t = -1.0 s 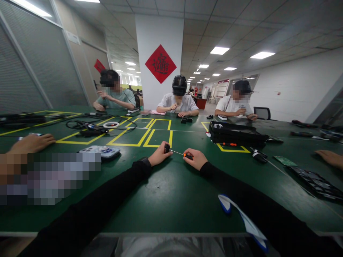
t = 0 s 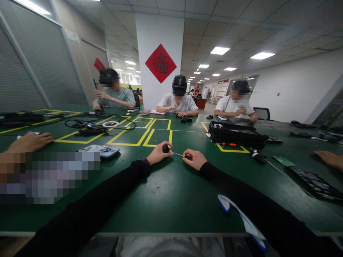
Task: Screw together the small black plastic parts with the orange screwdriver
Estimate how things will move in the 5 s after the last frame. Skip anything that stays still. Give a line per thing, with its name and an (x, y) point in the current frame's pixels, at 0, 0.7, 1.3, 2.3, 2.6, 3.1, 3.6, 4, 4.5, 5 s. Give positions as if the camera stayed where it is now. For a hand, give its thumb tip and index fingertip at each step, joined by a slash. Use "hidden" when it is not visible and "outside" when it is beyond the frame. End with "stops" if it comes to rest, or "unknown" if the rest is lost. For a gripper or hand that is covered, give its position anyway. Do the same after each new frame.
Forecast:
small black plastic assembly: (166, 148) (162, 150) (180, 155) (230, 158) (247, 160) (253, 158) (261, 164) stops
left hand: (173, 154)/(172, 147) (163, 138)/(169, 142) (180, 148)/(182, 151) (178, 155)/(173, 154) (177, 155)/(173, 155) (174, 155)/(170, 155) (179, 150)/(179, 156) (181, 150)/(181, 158) (181, 150)/(183, 157) (178, 160)/(177, 151)
right hand: (185, 160)/(185, 156) (187, 155)/(188, 150) (182, 159)/(180, 150) (226, 161)/(225, 158) (241, 162)/(242, 156) (246, 157)/(247, 152) (183, 155)/(181, 150) (182, 155)/(181, 155) (182, 156)/(181, 156) (246, 153)/(246, 153)

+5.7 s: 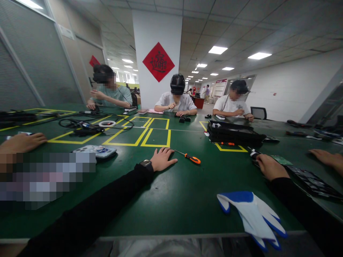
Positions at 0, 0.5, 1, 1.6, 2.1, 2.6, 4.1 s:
small black plastic assembly: (257, 163) (263, 165) (268, 168) (267, 168) (272, 169) (273, 169) hidden
right hand: (258, 162)/(257, 160) (263, 163)/(263, 162) (271, 166)/(269, 164) (272, 169)/(266, 165) (267, 172)/(268, 166) (269, 172)/(269, 166) (245, 153)/(251, 148)

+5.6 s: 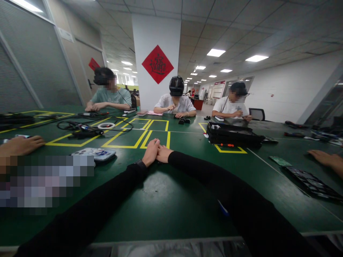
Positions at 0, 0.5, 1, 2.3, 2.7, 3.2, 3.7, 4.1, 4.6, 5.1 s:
orange and black screwdriver: hidden (184, 164) (188, 161) (187, 159) (186, 159) (185, 157) (186, 155) (190, 156) (190, 158) (188, 156)
small black plastic assembly: hidden (163, 159) (165, 158) (177, 163) (175, 159) (172, 158) (172, 157) (170, 157) (170, 156) (168, 155)
left hand: (158, 141)/(159, 139) (159, 142)/(162, 141) (170, 168)/(167, 155) (182, 172)/(182, 159) (179, 164)/(180, 155) (174, 155)/(176, 151) (175, 157)/(176, 152) (173, 157)/(175, 151) (173, 157)/(175, 152) (173, 153)/(173, 150)
right hand: (154, 156)/(151, 150) (182, 168)/(184, 160) (187, 163)/(191, 161) (183, 165)/(184, 161) (182, 165)/(184, 163) (186, 158)/(183, 160) (188, 156)/(187, 157) (191, 158)/(190, 157) (190, 161)/(189, 158) (188, 160)/(187, 157)

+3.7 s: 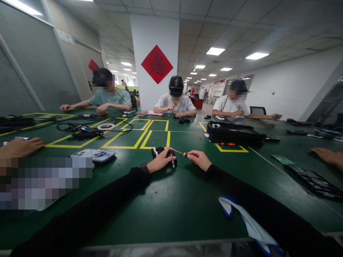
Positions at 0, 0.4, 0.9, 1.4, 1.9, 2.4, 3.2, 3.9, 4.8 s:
small black plastic assembly: (172, 157) (170, 157) (170, 155) (168, 155) (170, 153) (169, 152) (169, 154) (169, 153) (180, 159)
left hand: (175, 157)/(176, 152) (173, 157)/(175, 151) (172, 157)/(175, 152) (173, 153)/(173, 150) (174, 152)/(175, 149) (175, 152)/(175, 149) (175, 154)/(175, 150) (174, 153)/(175, 152) (162, 138)/(161, 134)
right hand: (188, 156)/(187, 156) (191, 158)/(190, 157) (191, 160)/(189, 158) (188, 160)/(187, 157) (189, 158)/(188, 156) (189, 157)/(187, 156) (189, 160)/(188, 156) (191, 160)/(190, 156) (180, 160)/(183, 156)

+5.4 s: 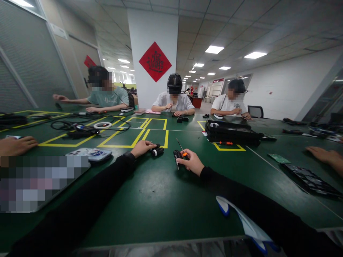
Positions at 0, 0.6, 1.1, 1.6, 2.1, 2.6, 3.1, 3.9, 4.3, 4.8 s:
orange and black screwdriver: (184, 153) (184, 154) (184, 154) (184, 154) (183, 153) (188, 159) (182, 157) stops
small black plastic assembly: (178, 158) (177, 159) (178, 159) (177, 158) (177, 158) (165, 151) (165, 152) (167, 150) (166, 150) (165, 153)
black plastic part with white label: (158, 152) (158, 152) (158, 152) (154, 149) (152, 147) stops
black plastic part with white label: (155, 146) (149, 144) (148, 145) (147, 146) stops
left hand: (156, 145)/(154, 147) (151, 147)/(150, 143) (152, 143)/(149, 138) (155, 152)/(155, 147) (167, 149)/(168, 144) (169, 144)/(170, 146) (167, 145)/(171, 147) (171, 150)/(173, 148) (172, 151)/(172, 149) (167, 145)/(172, 147)
right hand: (178, 160)/(181, 155) (178, 161)/(181, 155) (178, 160)/(181, 155) (178, 161)/(180, 156) (177, 161)/(180, 155) (186, 151)/(181, 157) (180, 160)/(179, 159) (182, 160)/(183, 161) stops

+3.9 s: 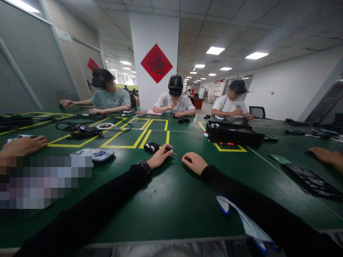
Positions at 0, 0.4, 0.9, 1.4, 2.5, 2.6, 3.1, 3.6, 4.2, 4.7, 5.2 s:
right hand: (183, 160)/(184, 161) (184, 157)/(184, 160) (185, 159)/(184, 156) (186, 159)/(186, 157) (188, 155)/(186, 158) (187, 155)/(186, 157) (188, 155)/(185, 156) (189, 157)/(186, 155) (188, 154)/(186, 157) (187, 159)/(186, 155) (187, 157)/(186, 156)

